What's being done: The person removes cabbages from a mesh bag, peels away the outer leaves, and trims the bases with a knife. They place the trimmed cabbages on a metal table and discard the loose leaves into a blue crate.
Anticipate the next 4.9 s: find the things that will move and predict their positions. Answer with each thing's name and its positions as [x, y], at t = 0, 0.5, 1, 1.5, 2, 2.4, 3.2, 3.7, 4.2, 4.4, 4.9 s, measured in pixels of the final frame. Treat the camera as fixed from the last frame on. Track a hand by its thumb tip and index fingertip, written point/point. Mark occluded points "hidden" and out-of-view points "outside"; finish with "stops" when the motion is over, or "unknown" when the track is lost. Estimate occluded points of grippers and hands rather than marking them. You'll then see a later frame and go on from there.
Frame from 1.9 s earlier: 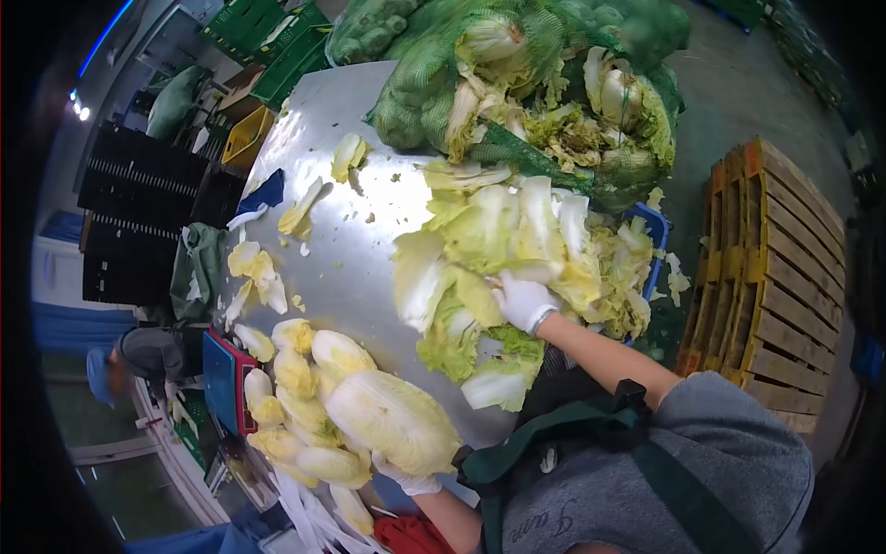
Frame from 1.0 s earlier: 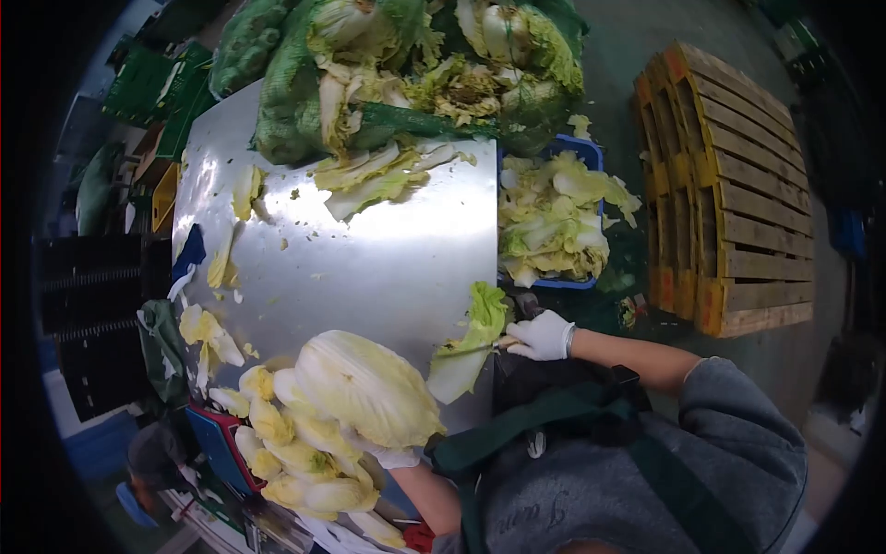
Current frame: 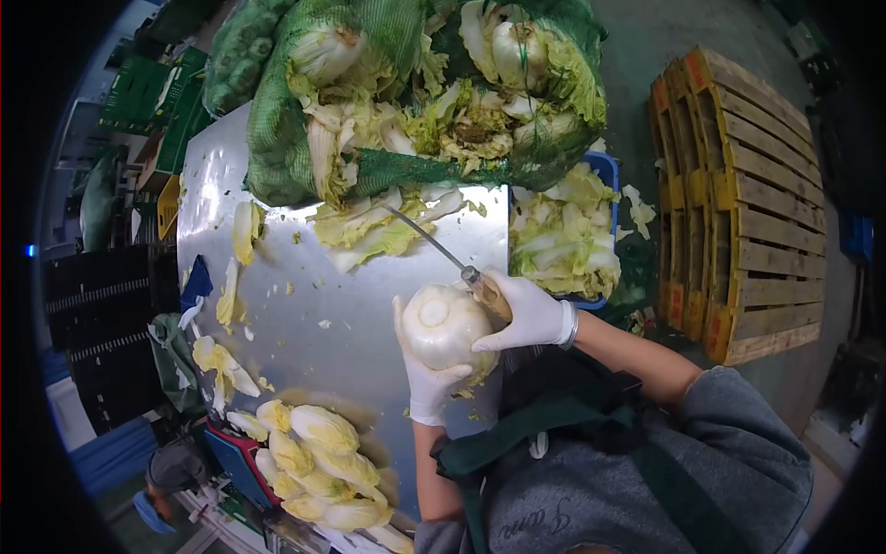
large pale napa cabbage: [448, 332] [450, 325] [472, 304] [482, 297] [479, 295] [484, 294] [449, 281] [480, 302] [483, 314] [479, 327] [474, 332]
curved knife with wooden handle: [454, 260] [462, 264] [516, 256] [516, 295] [503, 294] [509, 298] [494, 282] [600, 250] [502, 258] [466, 267] [444, 244]
round cabbage base slice: hidden hidden hidden hidden hidden hidden [489, 258] [605, 212] hidden hidden hidden
left hand: [477, 364]/[406, 299] [481, 352]/[413, 298] [483, 315]/[445, 259] [493, 323]/[447, 276] [490, 323]/[450, 275] [496, 318]/[454, 271] [468, 300]/[421, 252] [510, 333]/[429, 288] [488, 322]/[426, 290] [483, 333]/[418, 305] [477, 333]/[424, 306]
right hand: [479, 347]/[478, 286] [485, 340]/[493, 288] [524, 301]/[528, 283] [545, 322]/[547, 307] [531, 316]/[537, 302] [536, 319]/[539, 307] [521, 312]/[527, 296] [594, 269]/[606, 260] [500, 308]/[517, 275] [491, 310]/[511, 274] [490, 291]/[488, 262]

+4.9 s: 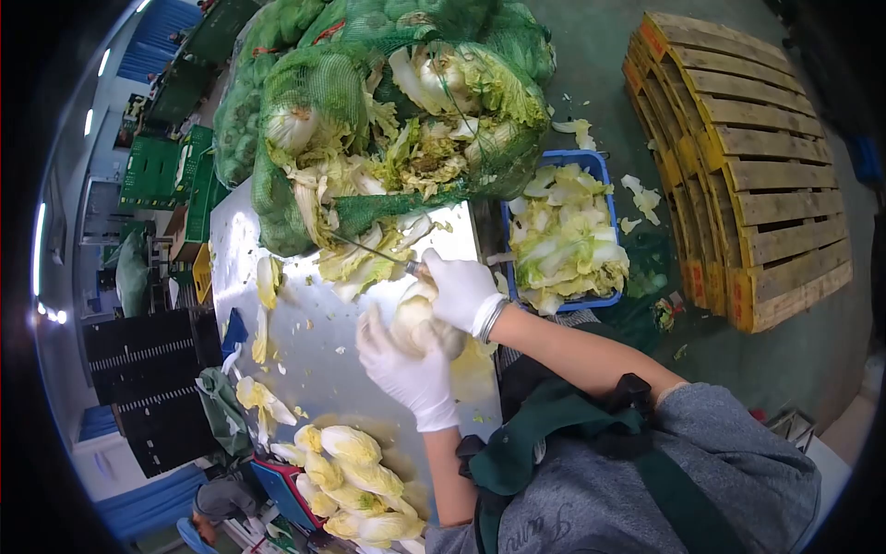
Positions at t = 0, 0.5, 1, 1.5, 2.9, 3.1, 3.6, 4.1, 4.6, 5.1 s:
large pale napa cabbage: [422, 325] [412, 345] [420, 338] [457, 280] [495, 229] [498, 232] [499, 273] [495, 256] [467, 269] [471, 288]
curved knife with wooden handle: [390, 258] [407, 274] [408, 293] [494, 169] [562, 164] [559, 160] [572, 151] [547, 168] [540, 171] [530, 174]
left hand: [424, 326]/[368, 305] [403, 347]/[353, 338] [457, 345]/[405, 330] [472, 305]/[400, 248] [515, 302]/[447, 257] [521, 305]/[459, 262] [464, 304]/[478, 295] [432, 285]/[515, 281] [536, 292]/[422, 272] [512, 307]/[429, 265]
right hand: [437, 290]/[431, 267] [431, 301]/[425, 275] [440, 313]/[432, 288] [517, 214]/[522, 192] [525, 219]/[527, 200] [523, 223]/[529, 201] [553, 200]/[572, 189] [522, 217]/[517, 210] [497, 257]/[474, 252] [526, 283]/[513, 218]

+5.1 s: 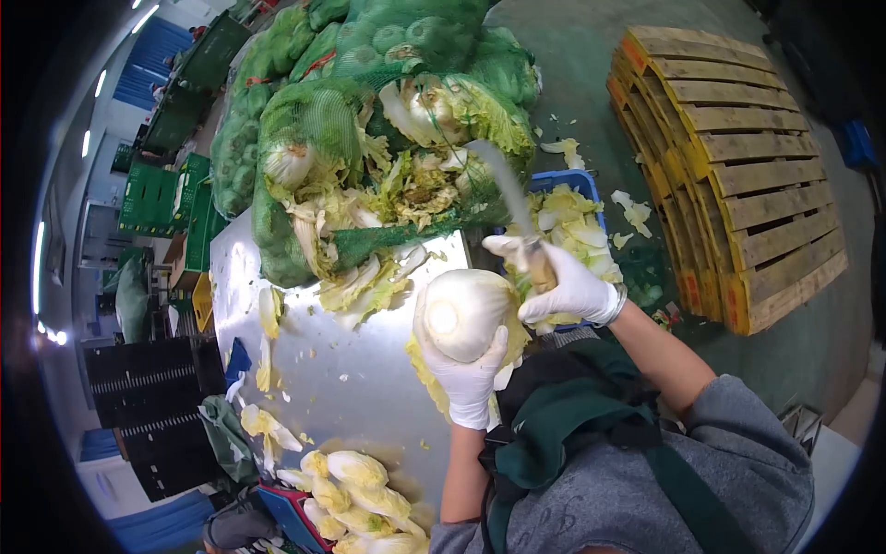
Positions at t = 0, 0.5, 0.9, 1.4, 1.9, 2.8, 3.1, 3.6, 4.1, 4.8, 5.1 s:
large pale napa cabbage: [465, 316] [492, 338] [487, 333] [481, 370] [528, 383] [518, 303] [495, 311] [480, 313] [480, 313] [485, 323] [448, 325]
curved knife with wooden handle: [515, 208] [491, 237] [491, 242] [503, 276] [551, 231] [505, 234] [489, 209] [479, 232] [497, 218] [518, 221] [561, 181]
left hand: [504, 331]/[425, 296] [495, 367]/[470, 305] [481, 350]/[462, 292] [472, 397]/[464, 329] [504, 402]/[504, 329] [516, 287]/[460, 263] [513, 321]/[444, 270] [519, 339]/[438, 274] [523, 334]/[433, 278] [534, 342]/[440, 290] [410, 349]/[404, 303]
right hand: [516, 309]/[501, 250] [537, 313]/[512, 276] [525, 343]/[499, 285] [522, 362]/[511, 315] [569, 325]/[551, 265] [539, 302]/[521, 243] [527, 304]/[509, 241] [521, 314]/[508, 260] [522, 327]/[501, 267] [530, 335]/[537, 239] [557, 278]/[567, 210]

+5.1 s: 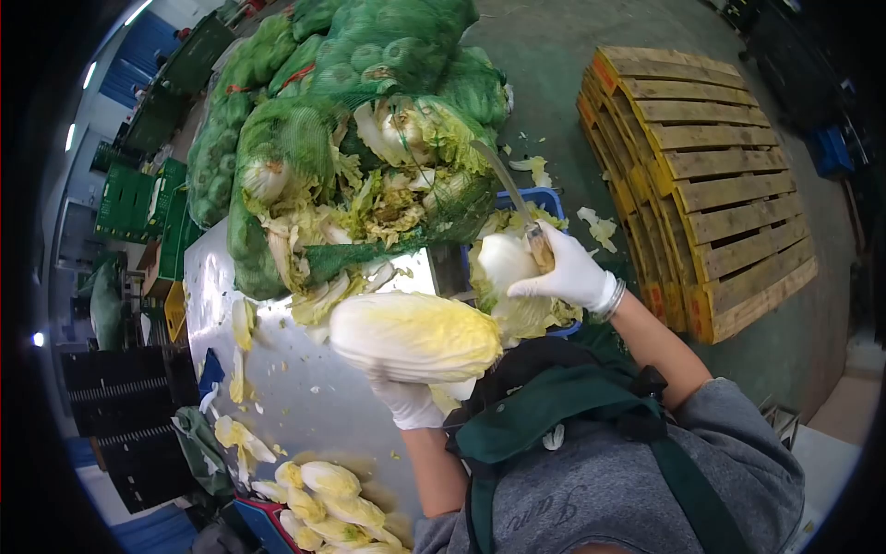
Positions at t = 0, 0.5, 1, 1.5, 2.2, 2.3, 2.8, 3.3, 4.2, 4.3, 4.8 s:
large pale napa cabbage: [413, 338] [438, 300] [464, 322] [431, 313] [457, 347] [465, 357] [471, 311] [454, 298] [448, 332] [439, 331] [369, 409]
curved knife with wooden handle: [518, 205] [471, 241] [480, 245] [483, 255] [581, 156] [574, 140] [496, 223] [503, 222] [471, 249] [467, 236] [519, 220]
long pale cabbage leaf: hidden hidden hidden hidden [533, 252] [547, 232] hidden hidden hidden hidden hidden
left hand: [378, 359]/[372, 317] [444, 327]/[377, 285] [464, 341]/[426, 295] [401, 311]/[390, 288] [465, 378]/[432, 306] [479, 401]/[445, 309] [498, 328]/[448, 279] [397, 304]/[397, 284] [373, 319]/[402, 285] [374, 320]/[402, 285] [314, 409]/[338, 367]
right hand: [513, 295]/[523, 232] [475, 340]/[466, 276] [506, 347]/[482, 292] [500, 342]/[494, 287] [590, 221]/[583, 197] [588, 211]/[580, 192] [479, 257]/[490, 219] [495, 317]/[486, 261] [510, 318]/[509, 288] [518, 296]/[517, 266] [530, 252]/[527, 232]

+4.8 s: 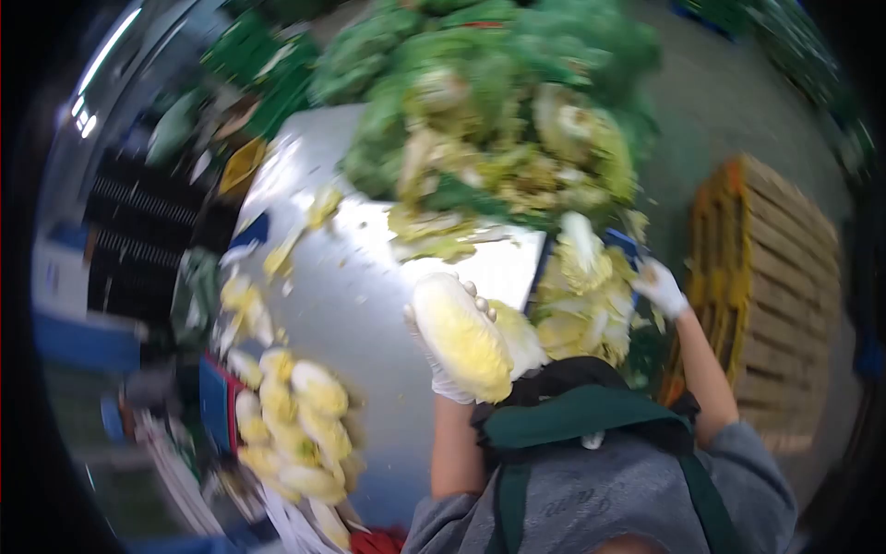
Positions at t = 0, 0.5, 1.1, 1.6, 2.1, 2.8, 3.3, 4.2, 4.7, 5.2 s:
large pale napa cabbage: [461, 337] [279, 458] hidden hidden hidden hidden hidden hidden hidden hidden
curved knife with wooden handle: [637, 253] [630, 313] [622, 344] [641, 375] [657, 381] [658, 399] [653, 326] [517, 288] stops
greenish napa cabbage: [574, 129] [574, 129] [574, 129] [574, 129] [574, 129] [575, 135] [485, 205] [496, 294] stops
loose yellow cabbage leaves: [518, 341] [518, 341] [473, 327] [509, 242] [517, 245] stops
left hand: [403, 310]/[454, 283] [249, 434]/[250, 445] [501, 351]/[460, 329] [524, 256]/[514, 225] [556, 172]/[554, 155] [581, 145]/[572, 107] [498, 219]/[496, 164] [506, 310]/[484, 266] [508, 309]/[483, 269] [514, 305]/[485, 274]
right hand: [633, 284]/[637, 267] [627, 343]/[637, 332] [620, 374]/[631, 368] [629, 398]/[638, 394] [640, 398]/[651, 400] [642, 413]/[651, 416] [641, 351]/[654, 347] [537, 317]/[541, 307] [538, 313]/[542, 304] [534, 309]/[535, 302]

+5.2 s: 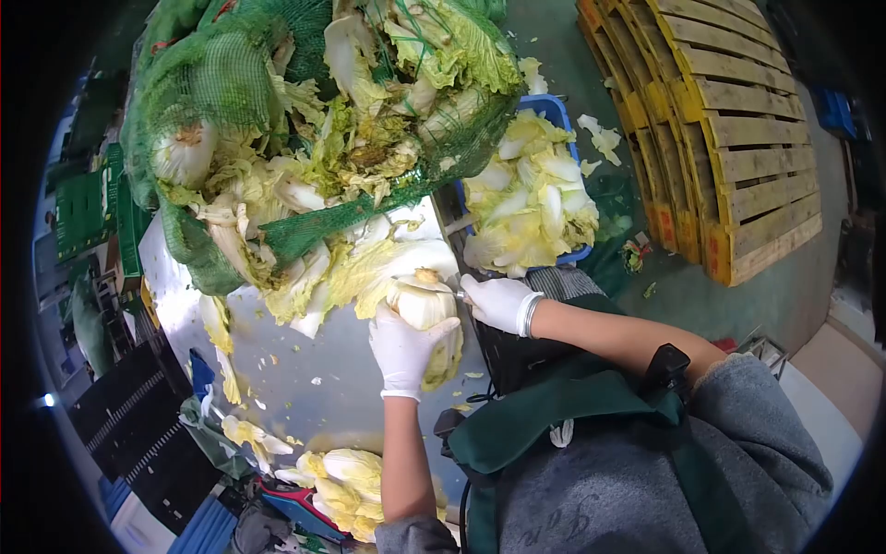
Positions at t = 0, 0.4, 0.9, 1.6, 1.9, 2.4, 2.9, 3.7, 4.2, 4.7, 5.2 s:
curved knife with wooden handle: [436, 291] [448, 300] [491, 257] [502, 214] [525, 209] [567, 215] [593, 183] [579, 176] [623, 147] [630, 198] [656, 227]
greenish napa cabbage: [424, 307] [420, 327] [388, 370] [459, 304] [493, 288] [536, 274] [545, 262] [554, 258] [526, 275] [562, 286] [540, 243]
loose yellow cabbage leaves: [395, 263] [395, 263] [425, 260] hidden hidden hidden hidden hidden hidden hidden hidden
left hand: [452, 324]/[396, 307] [451, 343]/[388, 317] [368, 409]/[325, 370] [442, 360]/[397, 285] [501, 319]/[445, 275] [575, 306]/[510, 243] [594, 286]/[528, 235] [609, 290]/[550, 237] [558, 309]/[467, 239] [605, 394]/[504, 264] [555, 282]/[459, 224]
right hand: [477, 304]/[473, 291] [481, 312]/[486, 296] [514, 283]/[519, 273] [501, 325]/[500, 244] [539, 294]/[547, 220] [577, 325]/[578, 229] [600, 287]/[605, 213] [607, 268]/[601, 205] [625, 226]/[628, 169] [628, 249]/[584, 234] [628, 295]/[663, 183]

